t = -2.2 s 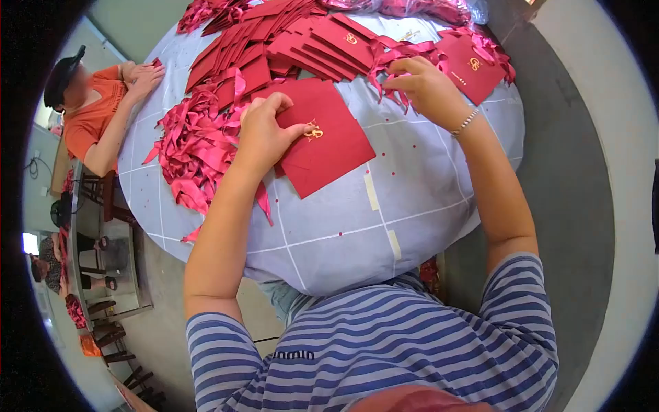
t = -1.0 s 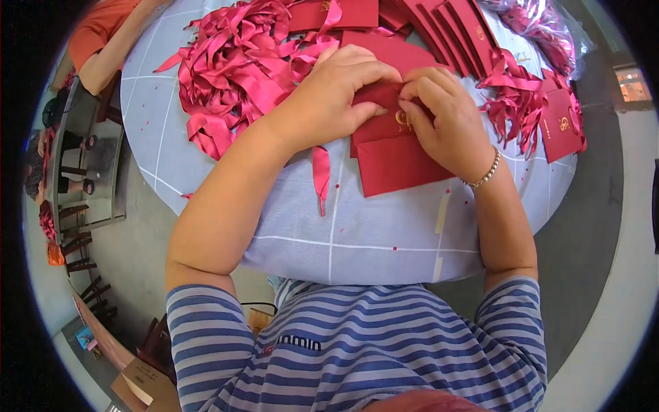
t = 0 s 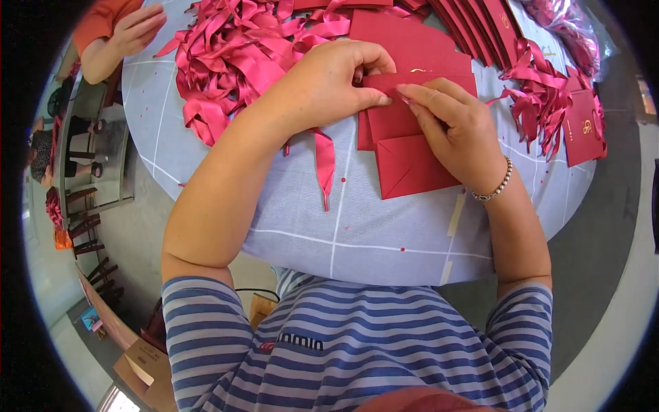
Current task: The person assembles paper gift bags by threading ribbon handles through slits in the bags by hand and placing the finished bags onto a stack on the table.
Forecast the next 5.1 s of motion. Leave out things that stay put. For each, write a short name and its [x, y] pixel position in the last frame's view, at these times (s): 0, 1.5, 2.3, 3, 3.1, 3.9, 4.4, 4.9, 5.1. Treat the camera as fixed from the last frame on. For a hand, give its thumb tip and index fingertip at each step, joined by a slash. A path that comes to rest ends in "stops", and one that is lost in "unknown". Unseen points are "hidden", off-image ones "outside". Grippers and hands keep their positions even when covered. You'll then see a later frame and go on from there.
red paper gift bag with gold logo: [414, 139] [430, 143] [432, 149] [439, 171] [437, 173] [440, 185] [406, 153] [401, 149] [412, 157]
pink satin ribbon: [494, 100] [497, 115] [478, 139] [460, 159] [461, 158] [434, 145] [418, 108] [461, 112] [467, 163]
left hand: [383, 103]/[387, 74] [389, 99]/[396, 84] [400, 108]/[411, 89] [411, 126]/[425, 123] [411, 124]/[424, 118] [406, 140]/[414, 127] [385, 83]/[374, 80] [391, 79]/[360, 76] [418, 82]/[430, 73]
right hand: [418, 111]/[405, 100] [412, 116]/[418, 111] [433, 110]/[441, 101] [434, 103]/[448, 106] [432, 108]/[441, 112] [477, 39]/[463, 42] [460, 128]/[464, 123] [543, 130]/[544, 117] [538, 160]/[541, 150]

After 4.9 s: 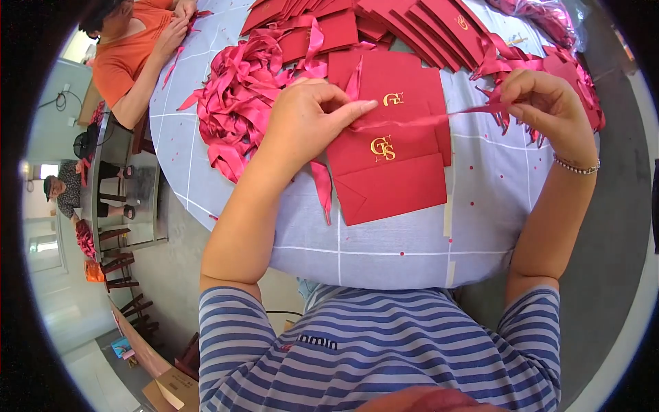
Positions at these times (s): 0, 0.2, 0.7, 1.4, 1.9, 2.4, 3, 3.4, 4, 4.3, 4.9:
red paper gift bag with gold logo: [387, 165] [389, 168] [390, 168] [382, 173] [382, 175] [382, 176] [384, 175] [382, 176] [385, 170] [391, 172] [402, 197]
pink satin ribbon: [427, 119] [429, 161] [408, 170] [402, 170] [410, 163] [404, 168] [400, 175] [365, 179] [399, 170] [409, 174] [427, 203]
left hand: [365, 107]/[342, 110] [379, 104]/[391, 94] [387, 134]/[390, 108] [380, 136]/[367, 114] [378, 134]/[366, 115] [380, 135]/[370, 118] [378, 135]/[368, 123] [376, 126]/[371, 122] [375, 121]/[373, 120] [381, 133]/[380, 126] [395, 169]/[409, 159]
right hand: [508, 113]/[504, 100] [499, 141]/[495, 129] [437, 116]/[429, 111] [411, 115]/[413, 113] [411, 125]/[417, 121] [398, 124]/[403, 119] [403, 126]/[410, 124] [401, 131]/[409, 128] [402, 127]/[409, 126] [407, 125]/[411, 117] [418, 147]/[423, 147]

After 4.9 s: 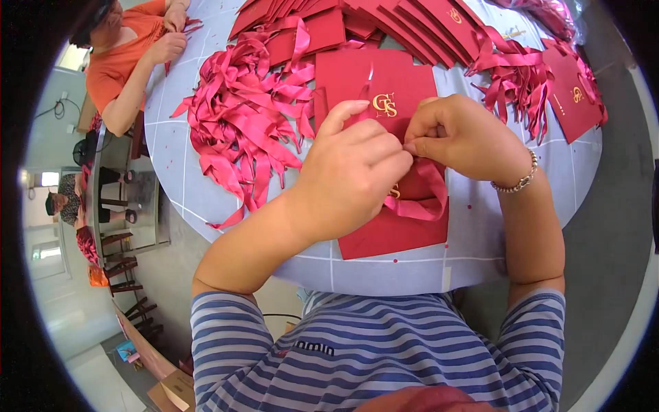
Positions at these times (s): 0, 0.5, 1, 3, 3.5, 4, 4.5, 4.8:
red paper gift bag with gold logo: [394, 204] [405, 217] [408, 210] [394, 181] [401, 169] [395, 170] [401, 176] [399, 168]
pink satin ribbon: [422, 208] [433, 161] [438, 123] [402, 80] [404, 73] [399, 79] [397, 81] [396, 72]
pink satin ribbon: hidden hidden hidden [454, 94] [465, 88] [451, 100] [440, 99] [455, 92]
left hand: [387, 174]/[401, 164] [406, 192]/[414, 184] [402, 181]/[401, 162] [365, 148]/[367, 128] [364, 148]/[366, 118] [366, 144]/[365, 116] [364, 141]/[368, 122] [359, 139]/[361, 118]
right hand: [412, 150]/[418, 149] [395, 87]/[381, 102] [431, 48]/[411, 51] [396, 148]/[385, 115] [402, 127]/[402, 116] [387, 135]/[390, 128] [389, 143]/[390, 141] [393, 137]/[397, 124]

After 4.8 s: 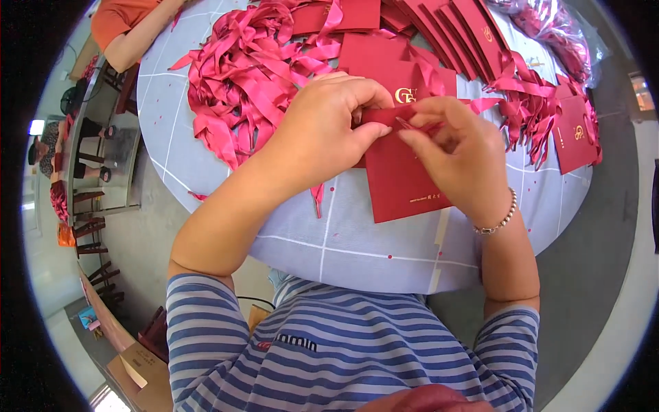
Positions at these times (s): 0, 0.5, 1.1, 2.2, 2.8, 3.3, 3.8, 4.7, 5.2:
red paper gift bag with gold logo: [410, 165] [422, 165] [444, 193] [390, 174] [394, 178] [385, 180] [384, 180] [391, 200] [395, 190]
pink satin ribbon: [427, 70] [443, 74] [462, 82] [437, 94] [437, 98] [420, 92] [417, 90] hidden hidden
pink satin ribbon: [481, 104] [428, 139] [444, 166] [441, 118] [467, 147] [407, 147] [394, 154] [418, 191] [411, 167]
left hand: [374, 128]/[381, 106] [386, 135]/[401, 121] [404, 164]/[421, 159] [351, 122]/[339, 119] [387, 149]/[393, 124] [383, 138]/[377, 128] [386, 134]/[378, 122] [400, 159]/[396, 156] [401, 140]/[389, 137]
right hand: [411, 133]/[417, 121] [429, 127]/[440, 121] [430, 141]/[438, 144] [506, 126]/[506, 120] [535, 133]/[530, 118] [431, 131]/[432, 132] [418, 130]/[422, 129] [433, 147]/[434, 150] [424, 134]/[425, 133]

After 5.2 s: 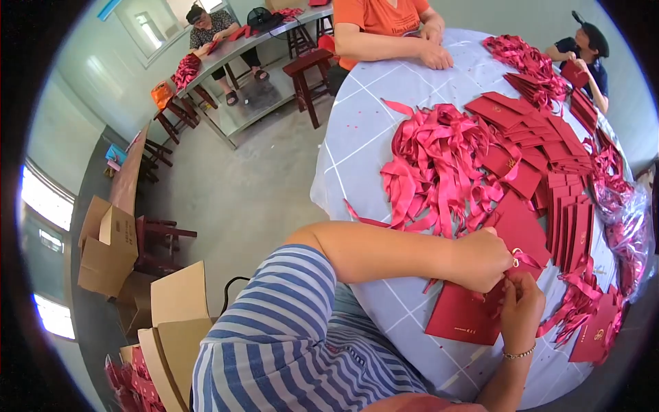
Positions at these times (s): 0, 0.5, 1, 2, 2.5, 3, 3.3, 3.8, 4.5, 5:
red paper gift bag with gold logo: [468, 307] [500, 289] [505, 297] [505, 310] [515, 315] [511, 328] [509, 332] [498, 318] [496, 334] [496, 340]
pink satin ribbon: hidden [528, 244] [532, 254] [533, 260] [531, 265] [528, 293] [535, 291] [528, 301] [518, 316] hidden
pink satin ribbon: [488, 299] [486, 289] [488, 298] [483, 300] [491, 304] [486, 337] [483, 342] [483, 328] [512, 310] [486, 332]
left hand: [496, 278]/[490, 271] [503, 256]/[497, 251] [499, 266]/[500, 259] [500, 268]/[503, 262] [495, 279]/[501, 275] [483, 312]/[504, 310] [486, 313]/[501, 312] [484, 307]/[493, 305] [474, 324]/[486, 326] [475, 326]/[482, 325]
right hand: [509, 283]/[510, 283] [516, 273]/[517, 270] [515, 276]/[516, 276] [506, 282]/[510, 282] [526, 286]/[533, 285] [514, 306]/[524, 315] [506, 314]/[510, 317] [501, 302]/[500, 304] [540, 271]/[526, 280] [509, 272]/[498, 281]

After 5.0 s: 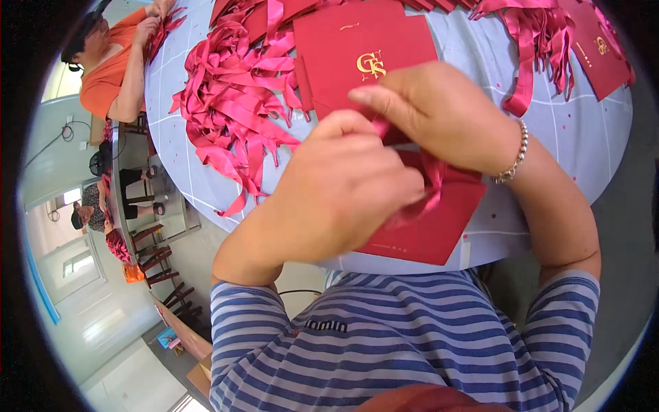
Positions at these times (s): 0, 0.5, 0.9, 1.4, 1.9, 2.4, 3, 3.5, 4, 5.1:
red paper gift bag with gold logo: [427, 211] [412, 184] [436, 62] [591, 42] [603, 57] stops
pink satin ribbon: [430, 185] [403, 47] [326, 12] hidden hidden hidden hidden hidden hidden hidden
red paper gift bag with gold logo: [366, 64] [366, 64] [366, 64] [366, 64] [379, 83] [378, 95] [387, 108] [402, 121] [394, 132] [392, 155]
pink satin ribbon: hidden hidden hidden [511, 4] [512, 7] [512, 7] [517, 2] [520, 5] [498, 4] [497, 7]
left hand: [399, 200]/[407, 192] [383, 111]/[382, 105] [320, 69]/[290, 32] [385, 148]/[356, 39] [377, 116]/[332, 32] [367, 101]/[324, 37] [367, 99]/[332, 51] [372, 108]/[348, 64] [374, 111]/[352, 68] [368, 117]/[362, 81]
right hand: [357, 100]/[384, 110] outside/[432, 12] [449, 46]/[477, 45] unknown

